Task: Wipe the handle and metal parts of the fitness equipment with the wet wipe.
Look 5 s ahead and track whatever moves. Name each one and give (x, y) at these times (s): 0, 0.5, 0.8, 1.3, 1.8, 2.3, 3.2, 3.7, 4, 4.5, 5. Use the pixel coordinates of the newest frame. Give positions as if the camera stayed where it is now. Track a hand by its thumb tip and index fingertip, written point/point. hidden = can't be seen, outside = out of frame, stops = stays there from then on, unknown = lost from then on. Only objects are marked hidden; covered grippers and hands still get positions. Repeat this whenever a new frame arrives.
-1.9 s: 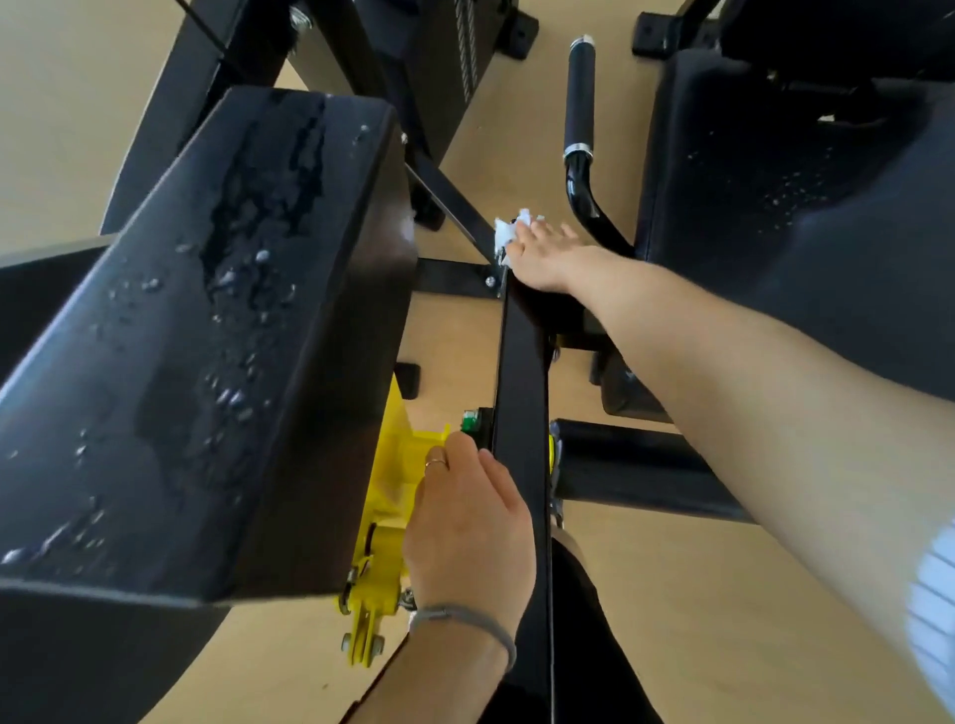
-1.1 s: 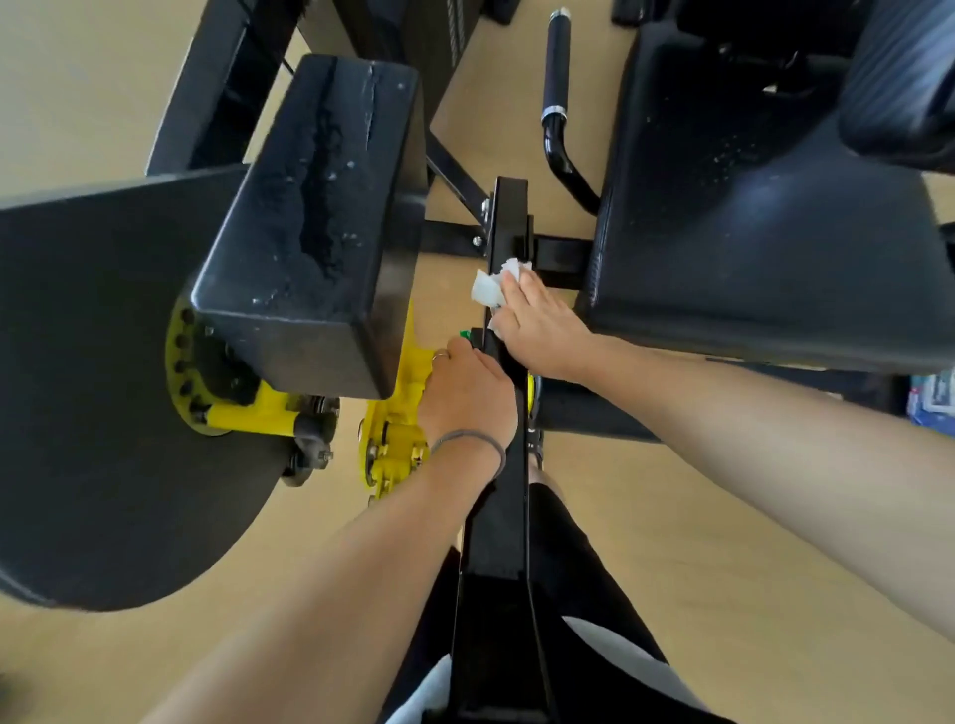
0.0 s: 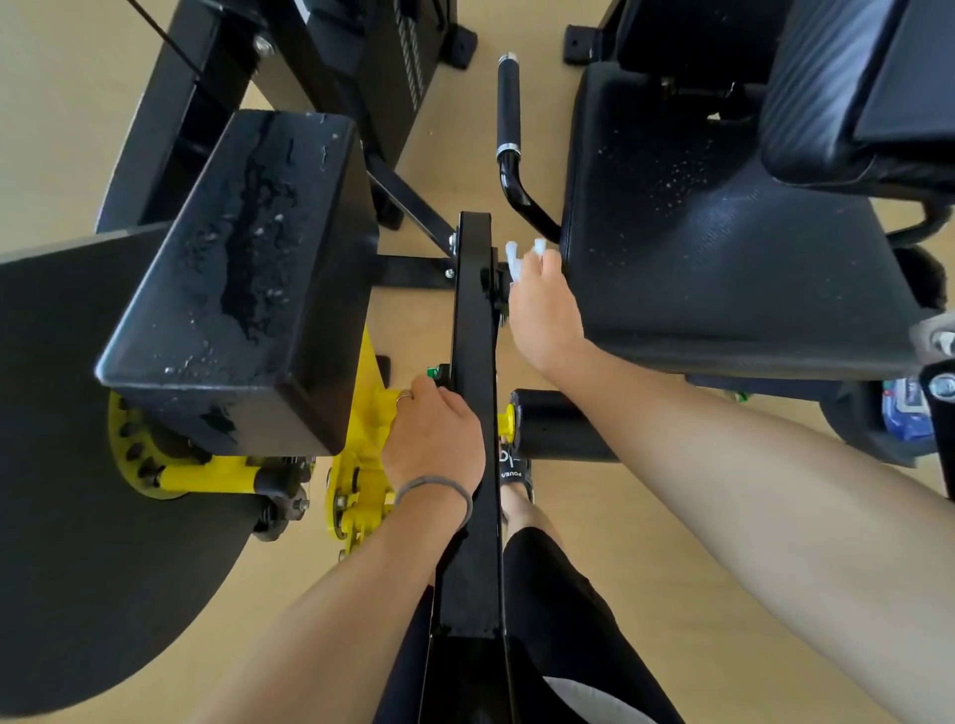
white wet wipe: (522, 257) (515, 273) (512, 277) (515, 276) (525, 271) (511, 254) (505, 289) (300, 130) (119, 267) (99, 262) (169, 175)
left hand: (435, 383)/(431, 392) (435, 383)/(431, 393) (435, 382)/(433, 395) (433, 382)/(431, 395) (432, 383)/(430, 396) (435, 381)/(435, 398) (436, 381)/(435, 394) (388, 438)/(401, 451) (112, 423)/(77, 329) (58, 315)/(145, 276) (122, 303)/(164, 282)
right hand: (523, 296)/(527, 270) (520, 337)/(509, 274) (521, 351)/(507, 293) (523, 353)/(517, 276) (533, 348)/(534, 305) (535, 323)/(518, 248) (526, 301)/(522, 271) (264, 198)/(299, 192) (135, 386)/(171, 253) (65, 409)/(182, 260) (145, 254)/(209, 187)

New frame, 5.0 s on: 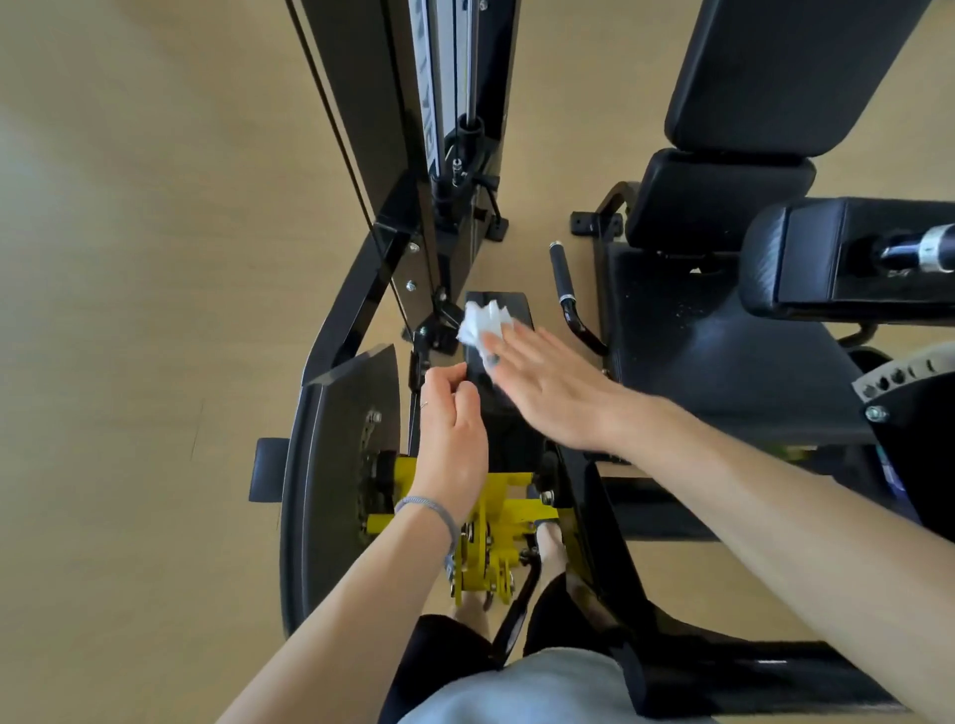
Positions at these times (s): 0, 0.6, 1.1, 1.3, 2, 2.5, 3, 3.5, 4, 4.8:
white wet wipe: (483, 324) (480, 283) (518, 310) (514, 347) (497, 361) (540, 457) (562, 470) hidden hidden (737, 562)
left hand: (468, 379)/(480, 370) (457, 379)/(470, 364) (467, 374)/(469, 353) (504, 344)/(519, 301) (478, 376)/(471, 382) (522, 474)/(533, 475) (521, 442)/(544, 436) (547, 366)/(551, 349) (553, 453)/(558, 449) (725, 538)/(738, 542)
right hand: (488, 356)/(482, 328) (487, 272)/(481, 300) (507, 333)/(507, 319) (540, 339)/(503, 348) (576, 354)/(535, 354) (600, 359)/(552, 361) (610, 386)/(568, 401) (580, 395)/(534, 407) (584, 403)/(534, 405) (819, 492)/(727, 478)

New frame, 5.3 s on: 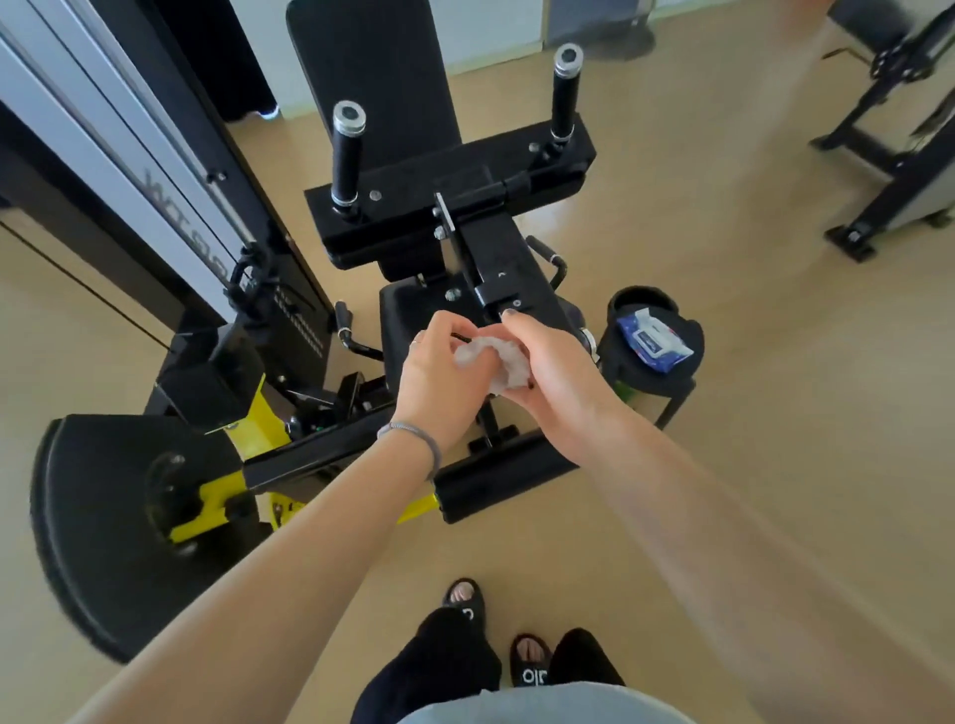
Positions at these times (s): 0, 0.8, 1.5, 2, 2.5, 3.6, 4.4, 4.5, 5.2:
white wet wipe: (495, 360) (758, 270) (785, 153) (801, 84) (753, 60) (588, 19) (507, 45) (518, 54) (484, 132)
left hand: (485, 343)/(481, 332) (753, 254)/(723, 244) (781, 147)/(756, 153) (796, 76)/(779, 83) (750, 50)/(731, 70) (579, 46)/(569, 53) (558, 45)/(591, 71) (556, 54)/(599, 88) (543, 118)/(554, 124)
right hand: (507, 320)/(474, 337) (791, 233)/(751, 242) (796, 120)/(772, 134) (799, 56)/(793, 74) (744, 30)/(744, 48) outside/(571, 15) (495, 35)/(497, 44) (509, 40)/(513, 59) (507, 123)/(469, 144)

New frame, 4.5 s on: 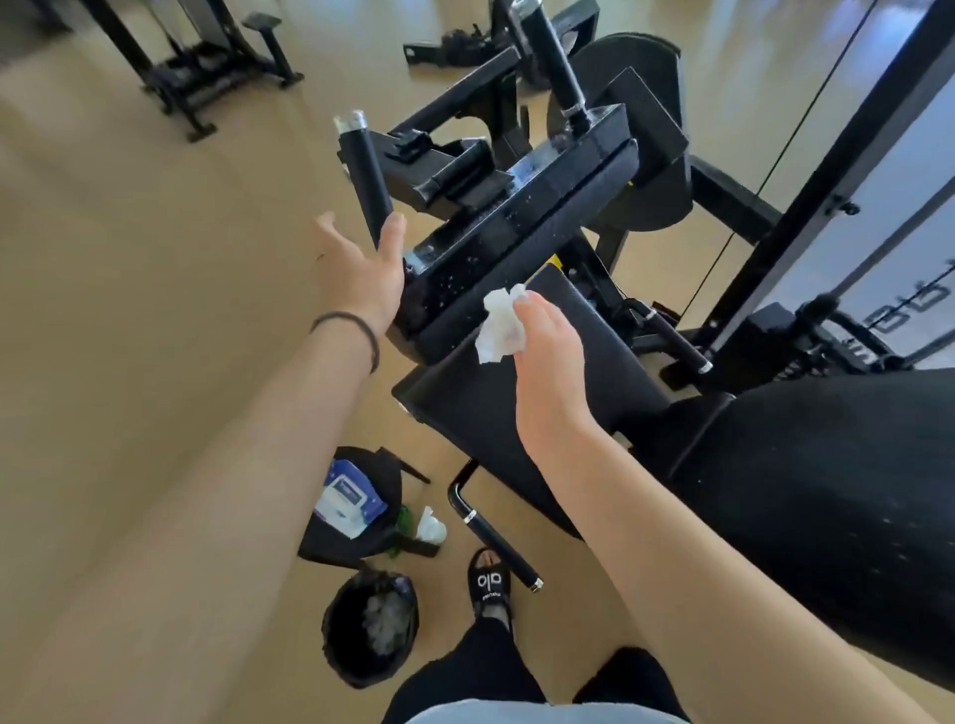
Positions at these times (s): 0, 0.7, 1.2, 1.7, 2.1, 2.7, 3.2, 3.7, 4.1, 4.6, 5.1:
white wet wipe: (501, 324) (493, 228) (480, 236) (487, 231) (519, 206) (529, 199) (587, 145) (614, 130) (609, 135) (593, 155) (614, 152)
left hand: (395, 210)/(336, 214) (402, 191)/(396, 219) (403, 195)/(396, 224) (403, 182)/(366, 194) (489, 184)/(478, 201) (490, 187)/(475, 202) (519, 167)/(504, 181) stops
right hand: (514, 301)/(497, 295) (469, 244)/(508, 221) (459, 254)/(495, 230) (469, 251)/(498, 225) (502, 234)/(518, 206) (523, 211)/(534, 194) (603, 156)/(596, 154) (607, 135)/(620, 132) (598, 139)/(616, 140) (583, 158)/(604, 165) (639, 84)/(607, 130)

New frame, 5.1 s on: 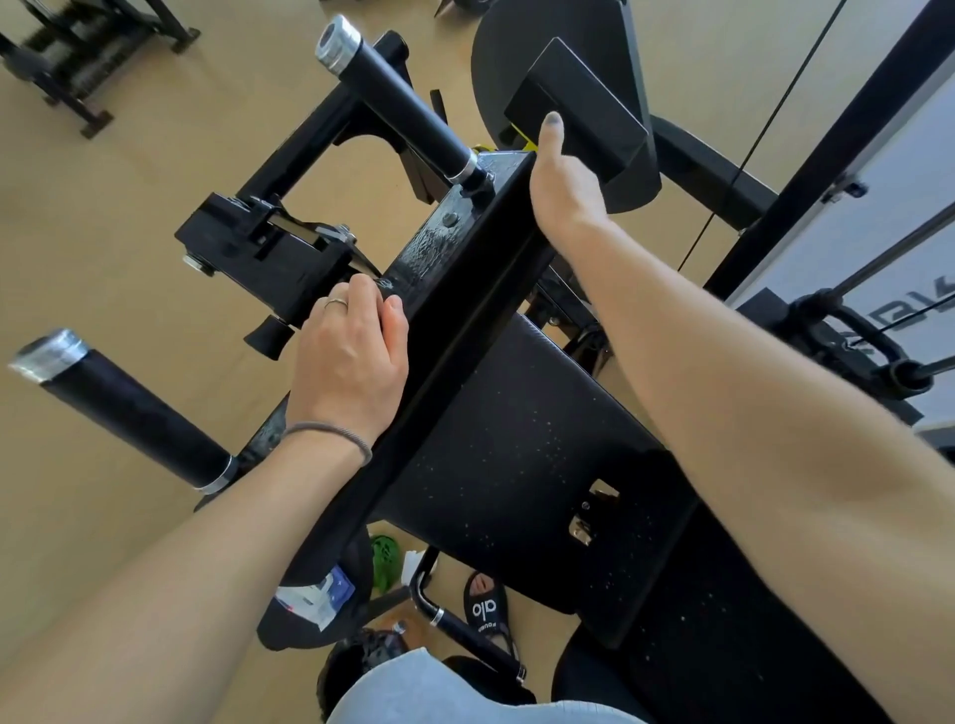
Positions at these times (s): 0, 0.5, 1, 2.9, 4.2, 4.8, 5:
white wet wipe: (536, 213) (566, 191) (567, 214) (470, 401) hidden hidden hidden
left hand: (389, 294)/(377, 317) (386, 293)/(374, 315) (388, 292)/(375, 312) (310, 428)/(311, 443) (239, 468)/(264, 473) (266, 457)/(278, 463) (310, 430)/(312, 439)
right hand: (556, 119)/(524, 174) (592, 176)/(556, 204) (563, 231)/(598, 217) (431, 381)/(445, 366) (409, 457)/(370, 445) (410, 411)/(358, 411) (434, 413)/(375, 409)

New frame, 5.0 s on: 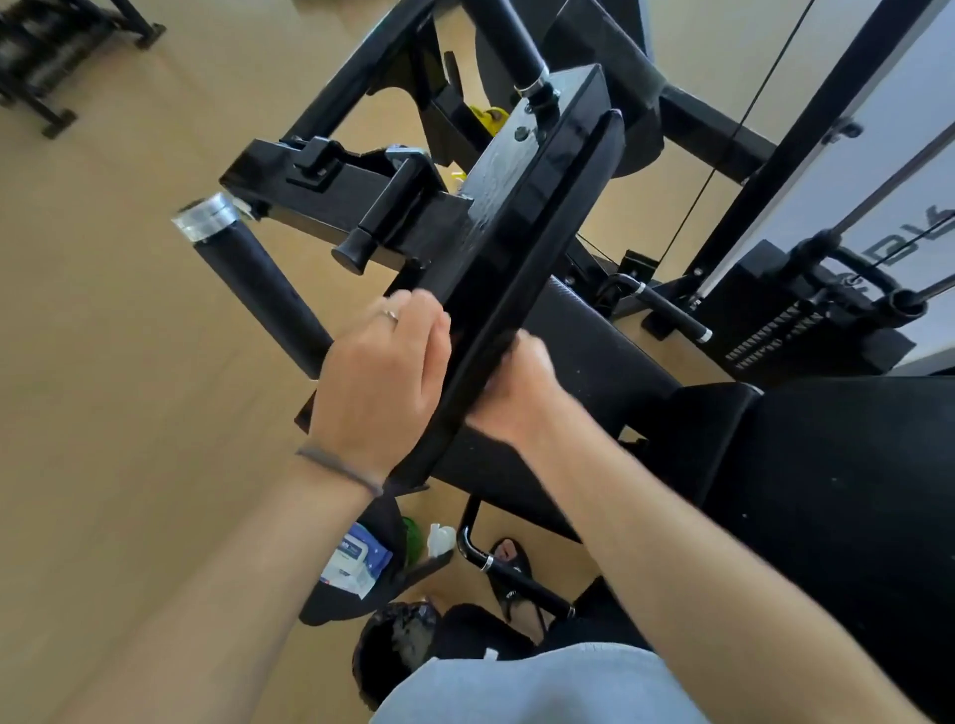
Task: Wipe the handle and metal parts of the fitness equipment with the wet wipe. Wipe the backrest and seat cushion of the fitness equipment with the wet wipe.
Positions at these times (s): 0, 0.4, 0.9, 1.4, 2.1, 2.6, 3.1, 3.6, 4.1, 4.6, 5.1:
white wet wipe: hidden hidden (620, 168) (563, 265) (791, 404) outside outside outside outside outside outside
left hand: (438, 307)/(427, 328) (463, 214)/(452, 241) (466, 214)/(455, 243) (470, 215)/(457, 237) (824, 370)/(768, 367) outside outside outside outside outside outside
right hand: (510, 328)/(451, 329) (528, 282)/(471, 289) (640, 152)/(574, 145) (610, 224)/(538, 226) (865, 374)/(755, 356) outside outside outside outside outside outside

